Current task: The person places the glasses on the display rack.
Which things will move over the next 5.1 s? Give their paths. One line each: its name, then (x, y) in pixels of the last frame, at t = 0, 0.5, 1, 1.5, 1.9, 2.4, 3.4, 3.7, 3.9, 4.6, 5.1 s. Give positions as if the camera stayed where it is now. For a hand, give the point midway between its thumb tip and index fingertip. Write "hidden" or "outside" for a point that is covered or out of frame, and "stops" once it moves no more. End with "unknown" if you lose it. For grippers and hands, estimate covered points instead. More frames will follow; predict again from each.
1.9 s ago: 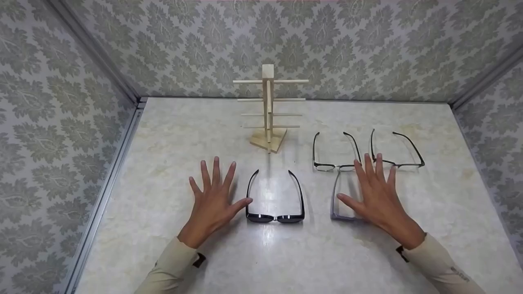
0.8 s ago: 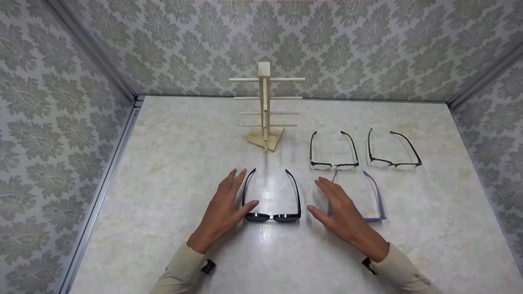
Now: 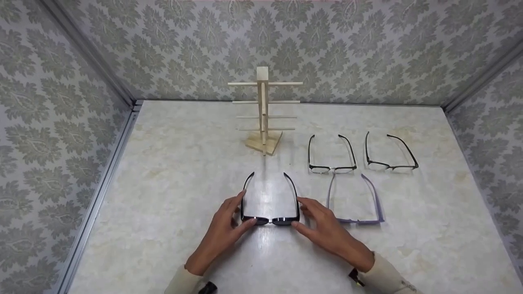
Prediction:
black sunglasses: (270, 220) (270, 220) (271, 220) (272, 210) (274, 200) (273, 189) (267, 167) (267, 163) (267, 160) (265, 151) (265, 149)
left hand: (246, 202) (246, 206) (246, 205) (246, 196) (248, 186) (246, 174) (243, 153) (243, 149) (243, 146) (241, 136) (241, 134)
right hand: (289, 208) (288, 206) (288, 207) (289, 198) (291, 188) (291, 176) (284, 155) (284, 151) (284, 147) (282, 138) (281, 137)

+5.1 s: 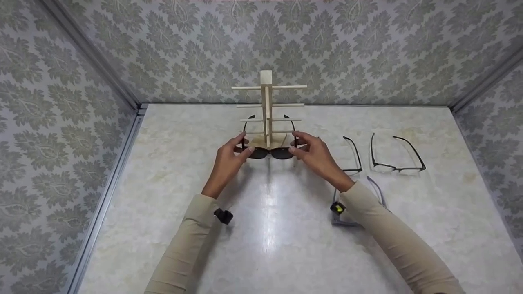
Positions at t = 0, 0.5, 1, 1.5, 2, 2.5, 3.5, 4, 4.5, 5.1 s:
left hand: (245, 138) (244, 138) (245, 138) (244, 137) (234, 143) (244, 160) (288, 189) (306, 199) (320, 205) (333, 210)
right hand: (285, 139) (285, 140) (285, 141) (287, 140) (313, 142) (334, 152) (368, 179) (376, 191) (373, 202) (374, 211)

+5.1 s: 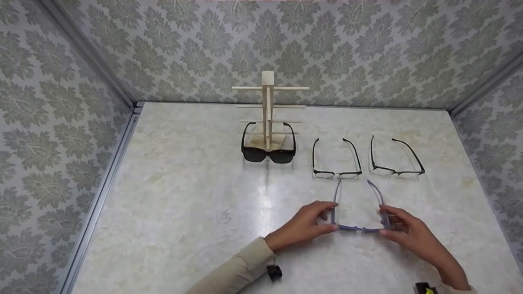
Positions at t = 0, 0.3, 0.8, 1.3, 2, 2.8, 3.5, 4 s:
purple-framed glasses: (360, 229) (360, 229) (360, 231) (363, 226) (354, 220) (330, 202) (313, 196) (302, 192)
left hand: (333, 214) (334, 218) (334, 218) (335, 211) (327, 199) (301, 185) (284, 179) (270, 178)
right hand: (373, 214) (374, 217) (374, 219) (379, 216) (371, 210) (349, 193) (334, 185) (321, 180)

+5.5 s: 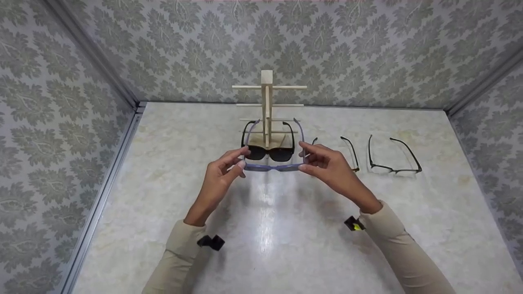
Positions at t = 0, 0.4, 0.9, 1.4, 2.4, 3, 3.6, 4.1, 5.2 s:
purple-framed glasses: (272, 167) (270, 162) (267, 157) (266, 152) (266, 143) stops
left hand: (243, 155) (241, 148) (240, 144) (239, 137) (240, 128) (240, 127) (228, 126) (241, 153) (278, 175)
right hand: (294, 153) (292, 149) (289, 145) (287, 140) (285, 130) (286, 130) (304, 128) (318, 146) (352, 166)

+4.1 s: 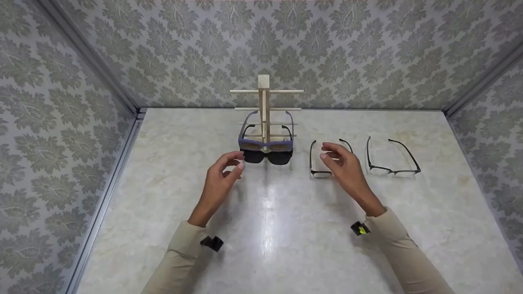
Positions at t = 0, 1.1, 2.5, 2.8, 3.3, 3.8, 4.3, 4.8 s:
left hand: (240, 156) (277, 178) (307, 170) (311, 167) (310, 168) (306, 167) (305, 164) (303, 163)
right hand: (316, 148) (351, 168) (345, 167) (344, 167) (344, 168) stops

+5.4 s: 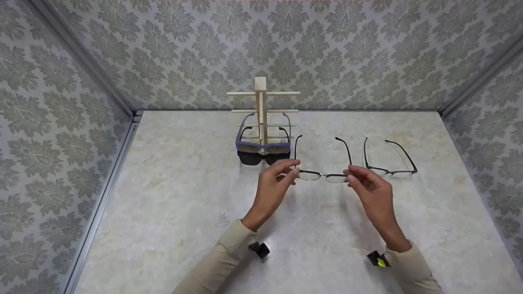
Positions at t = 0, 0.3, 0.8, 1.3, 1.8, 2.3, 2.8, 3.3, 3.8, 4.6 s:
thin black-framed eyeglasses: (323, 176) (321, 175) (316, 175) (306, 174) (293, 173) (281, 167) (273, 160) (268, 152) (265, 144) (262, 133)
left hand: (295, 164) (293, 164) (286, 164) (274, 165) (262, 163) (249, 157) (242, 149) (236, 141) (233, 133) (231, 123)
right hand: (342, 171) (341, 171) (337, 171) (328, 170) (316, 167) (303, 161) (297, 153) (292, 144) (288, 136) (283, 128)

